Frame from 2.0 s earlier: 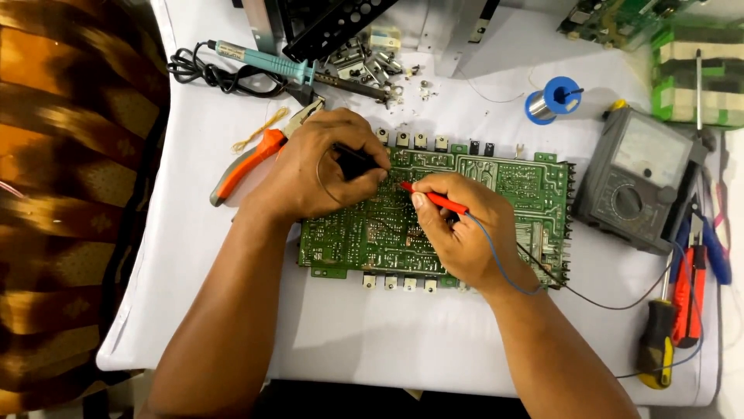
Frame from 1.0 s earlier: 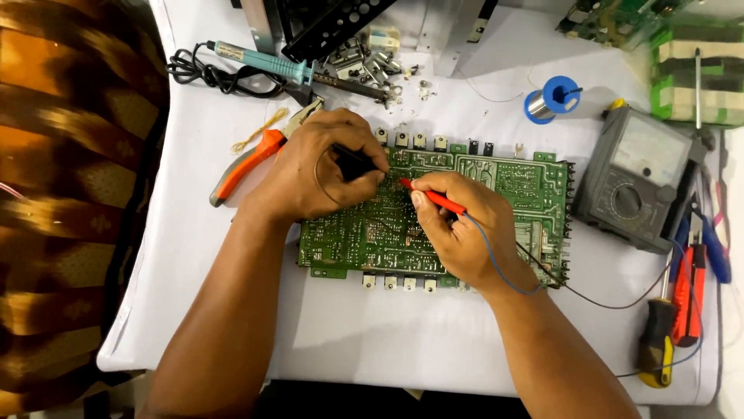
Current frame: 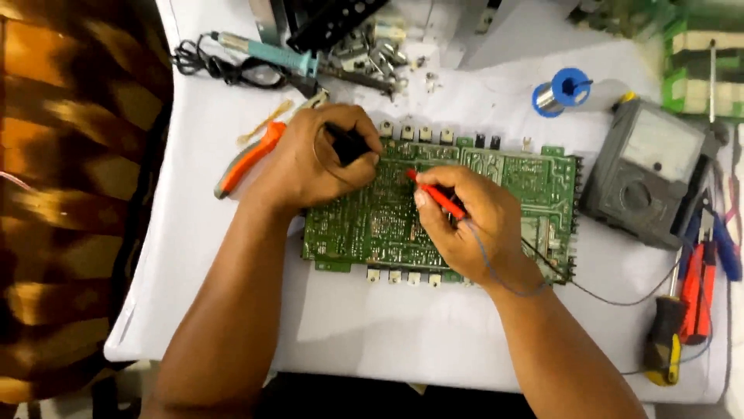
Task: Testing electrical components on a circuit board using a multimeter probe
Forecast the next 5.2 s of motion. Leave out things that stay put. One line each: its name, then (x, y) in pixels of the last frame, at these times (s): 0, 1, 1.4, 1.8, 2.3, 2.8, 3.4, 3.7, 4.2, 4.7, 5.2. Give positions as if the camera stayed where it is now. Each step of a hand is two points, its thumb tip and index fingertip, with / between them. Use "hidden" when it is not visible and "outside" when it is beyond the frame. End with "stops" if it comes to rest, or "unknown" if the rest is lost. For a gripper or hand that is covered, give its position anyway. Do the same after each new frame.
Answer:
left hand: (377, 160)/(378, 147) (380, 162)/(379, 148) (380, 164)/(379, 148) (377, 162)/(376, 150) (377, 164)/(375, 154) (375, 163)/(375, 154) (377, 165)/(376, 155) (379, 166)/(376, 155) (381, 169)/(381, 159) (382, 171)/(380, 163) (372, 165)/(375, 156)
right hand: (421, 185)/(422, 175) (416, 186)/(411, 180) (415, 185)/(412, 180) (415, 185)/(411, 180) (415, 189)/(408, 183) (415, 190)/(407, 184) (416, 194)/(409, 191) (414, 191)/(409, 188) (415, 192)/(412, 187) (416, 188)/(410, 185) (420, 190)/(420, 182)

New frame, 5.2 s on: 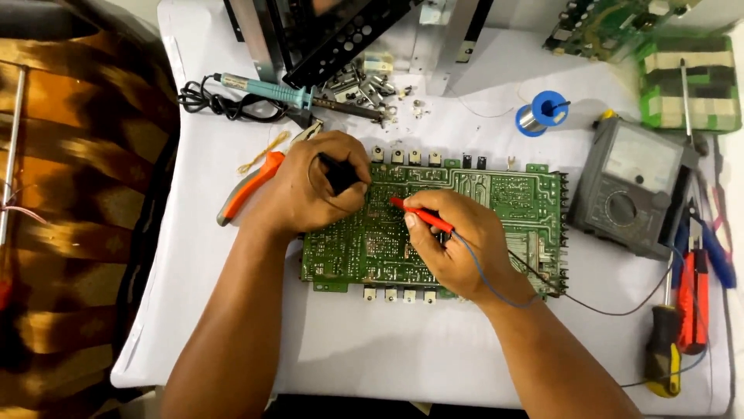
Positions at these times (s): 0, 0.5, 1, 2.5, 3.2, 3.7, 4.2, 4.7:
red multimeter probe: (423, 215) (445, 201) (437, 205) stops
black multimeter probe: (338, 168) (338, 168) (335, 172) (353, 184) stops
left hand: (365, 189)/(366, 181) (365, 189)/(365, 178) (366, 185)/(364, 184) (381, 202)/(381, 192) stops
right hand: (410, 212)/(409, 204) (438, 200)/(433, 192) (428, 205)/(423, 192) (432, 203)/(424, 202) (428, 202)/(419, 203) (429, 198)/(420, 201) (428, 204)/(420, 206) (429, 205)/(419, 207)

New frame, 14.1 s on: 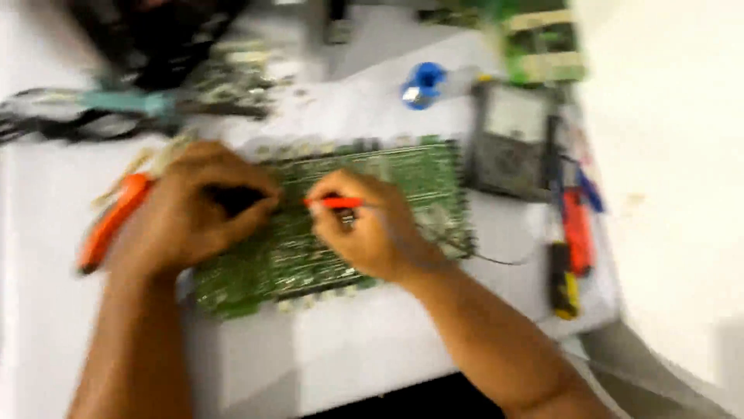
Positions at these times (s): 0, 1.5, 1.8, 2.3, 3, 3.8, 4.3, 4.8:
red multimeter probe: (335, 203) (338, 201) (336, 207) (330, 212) (332, 212) (330, 213) (326, 216) (321, 221)
left hand: (277, 206)/(279, 194) (276, 214)/(271, 199) (266, 218)/(263, 205) (248, 216)/(255, 211) stops
right hand: (316, 205)/(311, 200) (322, 202)/(318, 202) (317, 206)/(313, 204) (313, 216)/(311, 213) (313, 216)/(311, 215) (311, 217)/(309, 213) (308, 220)/(304, 214) (304, 225)/(297, 219)

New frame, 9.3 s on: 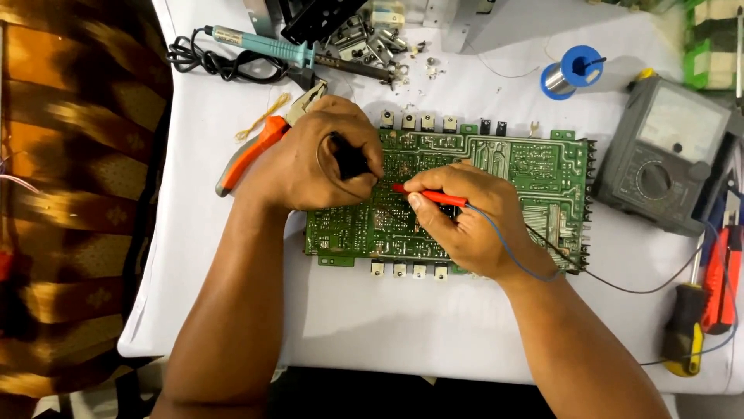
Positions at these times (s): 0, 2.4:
red multimeter probe: (431, 196) (451, 198)
black multimeter probe: (349, 154) (364, 151)
left hand: (374, 182)/(373, 176) (383, 179)/(386, 165)
right hand: (413, 195)/(408, 192) (434, 183)/(430, 175)

